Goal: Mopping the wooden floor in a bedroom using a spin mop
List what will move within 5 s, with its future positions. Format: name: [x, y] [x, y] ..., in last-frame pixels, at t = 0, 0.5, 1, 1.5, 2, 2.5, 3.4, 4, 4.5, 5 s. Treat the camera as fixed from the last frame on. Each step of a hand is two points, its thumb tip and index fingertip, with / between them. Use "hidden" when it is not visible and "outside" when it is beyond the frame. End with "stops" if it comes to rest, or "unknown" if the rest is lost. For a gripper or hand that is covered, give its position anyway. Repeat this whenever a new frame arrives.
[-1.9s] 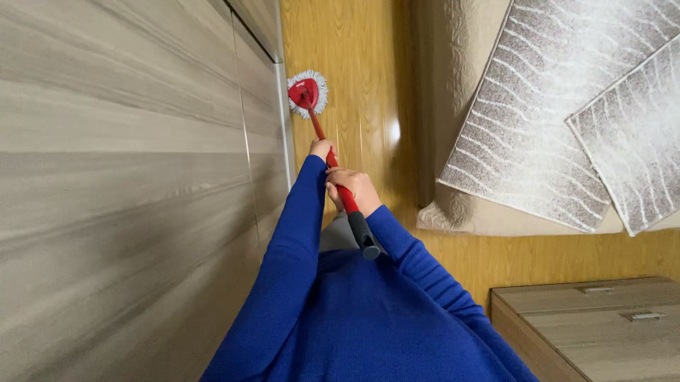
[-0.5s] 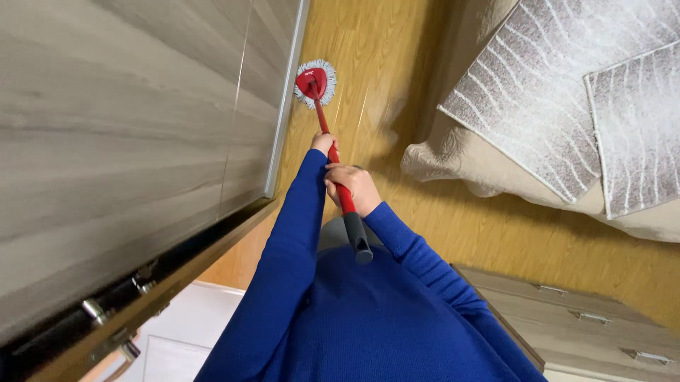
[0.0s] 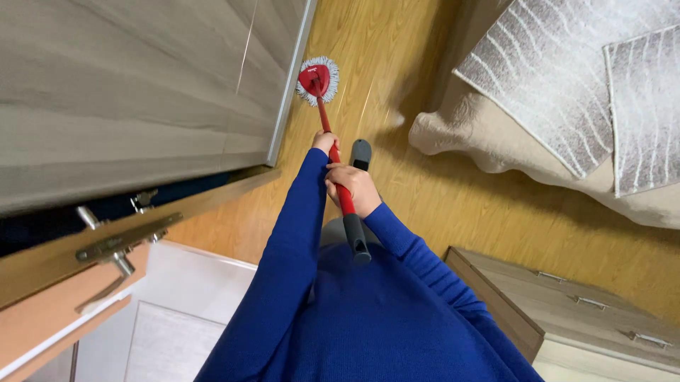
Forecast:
red spin mop: [324, 123] [323, 160] [336, 188] [398, 204] [428, 191] [395, 137] [389, 119] [459, 177] [471, 197] [413, 181]
left hand: [341, 147]/[330, 132] [338, 175]/[333, 164] [348, 190]/[341, 184] [408, 200]/[391, 194] [438, 194]/[415, 185] [404, 147]/[384, 144] [397, 129]/[379, 129] [454, 164]/[435, 168] [465, 179]/[447, 187] [419, 161]/[400, 171]
right hand: [324, 180]/[328, 185] [324, 228]/[329, 230] [360, 260]/[362, 260] [454, 276]/[452, 275] [494, 260]/[489, 264] [448, 195]/[447, 200] [448, 165]/[450, 169] [570, 220]/[571, 222] [586, 234]/[585, 235] [504, 207]/[507, 209]

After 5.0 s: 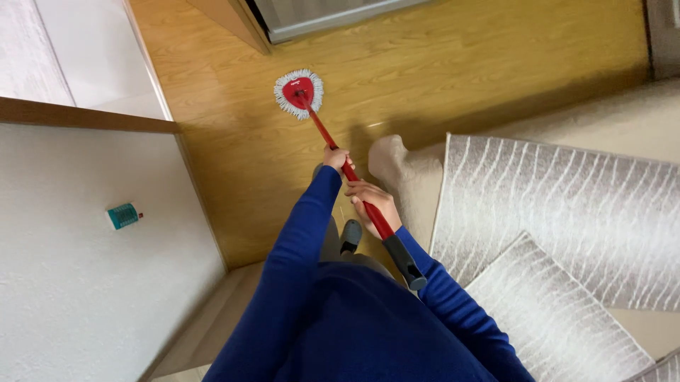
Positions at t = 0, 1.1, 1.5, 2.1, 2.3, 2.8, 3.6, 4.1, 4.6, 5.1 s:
red spin mop: [328, 139] [314, 159] [317, 196] [285, 155] [270, 136] [237, 88] [192, 26] [135, 0] [112, 1] [152, 48]
left hand: [350, 151]/[332, 144] [333, 168]/[322, 160] [335, 193]/[323, 186] [312, 161]/[296, 156] [300, 144]/[283, 140] [274, 102]/[268, 104] [235, 43]/[230, 46] [188, 24]/[187, 28] [176, 34]/[172, 35] [209, 74]/[204, 74]
right hand: [351, 196]/[352, 204] [333, 230]/[336, 235] [341, 272]/[345, 276] [301, 220]/[307, 223] [279, 194]/[286, 198] [246, 133]/[252, 137] [192, 47]/[199, 51] [101, 11]/[112, 18] [63, 10]/[79, 26] [120, 73]/[133, 83]

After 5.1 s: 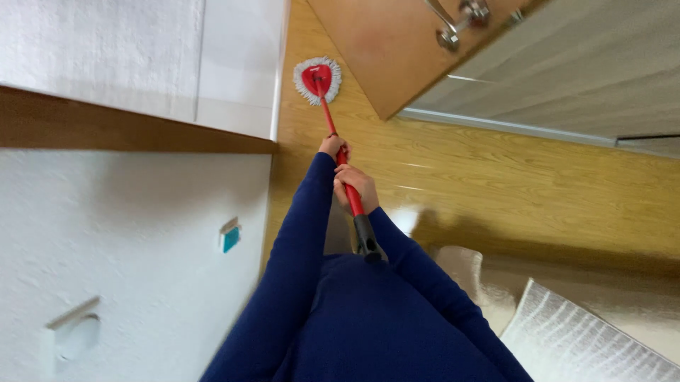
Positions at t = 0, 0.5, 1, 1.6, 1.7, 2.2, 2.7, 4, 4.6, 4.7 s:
red spin mop: [331, 127] [360, 191] [355, 174] [338, 127] [339, 128] [361, 175] [408, 223] [355, 170] [402, 192] [417, 197]
left hand: [348, 143]/[340, 137] [374, 193]/[365, 188] [368, 182]/[355, 174] [350, 138]/[338, 134] [351, 141]/[339, 136] [369, 176]/[355, 172] [417, 220]/[399, 216] [371, 169]/[352, 170] [410, 184]/[396, 182] [422, 187]/[409, 186]
right hand: [334, 178]/[338, 187] [383, 256]/[386, 261] [373, 235]/[373, 241] [353, 180]/[356, 184] [354, 183]/[357, 188] [394, 232]/[398, 235] [463, 294]/[466, 295] [401, 226]/[406, 227] [472, 241]/[478, 241] [493, 246]/[499, 247]

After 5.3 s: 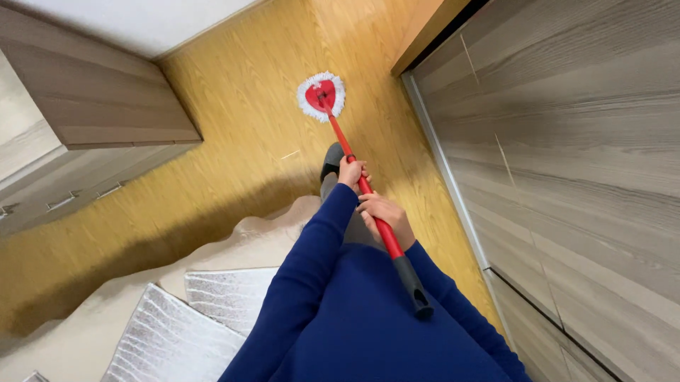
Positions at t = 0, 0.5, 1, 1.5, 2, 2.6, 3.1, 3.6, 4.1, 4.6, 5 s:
red spin mop: [346, 149] [333, 96] [313, 58] [324, 104] [344, 186] [311, 156] [261, 92] [257, 93] [295, 164] [279, 149] [222, 98]
left hand: [367, 161]/[352, 155] [352, 115]/[341, 109] [332, 83]/[318, 76] [343, 120]/[328, 113] [361, 183]/[344, 178] [336, 165]/[318, 158] [292, 113]/[276, 108] [291, 108]/[276, 104] [325, 166]/[313, 163] [311, 155]/[293, 153] [264, 114]/[247, 113]
right hand: [359, 210]/[360, 216] [342, 143]/[345, 150] [315, 103]/[321, 110] [338, 157]/[344, 164] [374, 253]/[379, 258] [331, 221]/[335, 224] [265, 144]/[272, 150] [260, 140]/[268, 147] [318, 215]/[326, 218] [296, 194]/[303, 197] [224, 132]/[232, 136]

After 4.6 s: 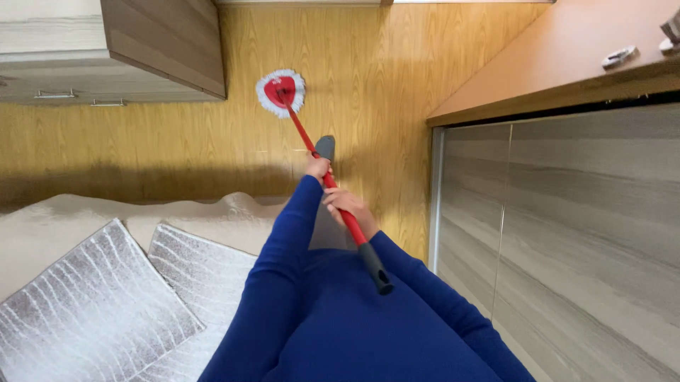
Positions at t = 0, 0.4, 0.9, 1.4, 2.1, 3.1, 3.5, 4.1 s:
red spin mop: [311, 149] [280, 77] [253, 31] [251, 66] [297, 131] [270, 156] [227, 133] [265, 148]
left hand: [330, 163]/[312, 153] [304, 106]/[287, 97] [281, 69]/[272, 63] [281, 95]/[272, 90] [323, 138]/[309, 136] [304, 150]/[291, 153] [264, 125]/[254, 134] [296, 139]/[283, 148]
right hand: [324, 205]/[328, 209] [281, 116]/[286, 122] [242, 49]/[251, 63] [249, 93]/[263, 103] [329, 175]/[340, 179] [304, 182]/[315, 185] [247, 146]/[256, 148] [303, 164]/[315, 164]

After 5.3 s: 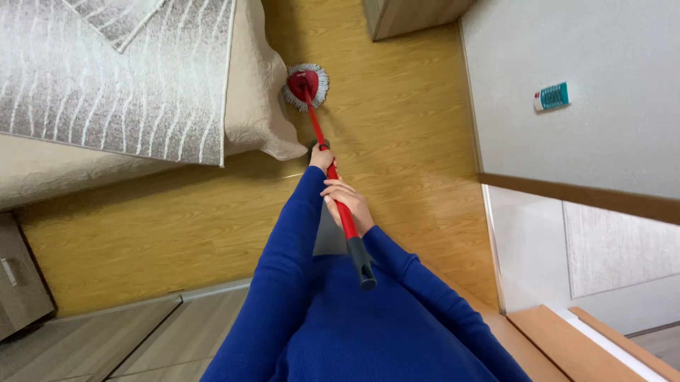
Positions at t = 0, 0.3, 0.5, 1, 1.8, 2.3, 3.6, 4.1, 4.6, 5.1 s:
red spin mop: [320, 136] [304, 101] [296, 73] [284, 23] outside outside outside outside outside outside
left hand: [334, 155]/[321, 144] [324, 128]/[310, 117] [318, 104]/[304, 95] [311, 65]/[296, 58] outside outside outside outside outside outside
right hand: [324, 195]/[327, 203] [302, 152]/[306, 160] [290, 116]/[294, 124] [275, 50]/[279, 60] outside outside outside outside outside outside

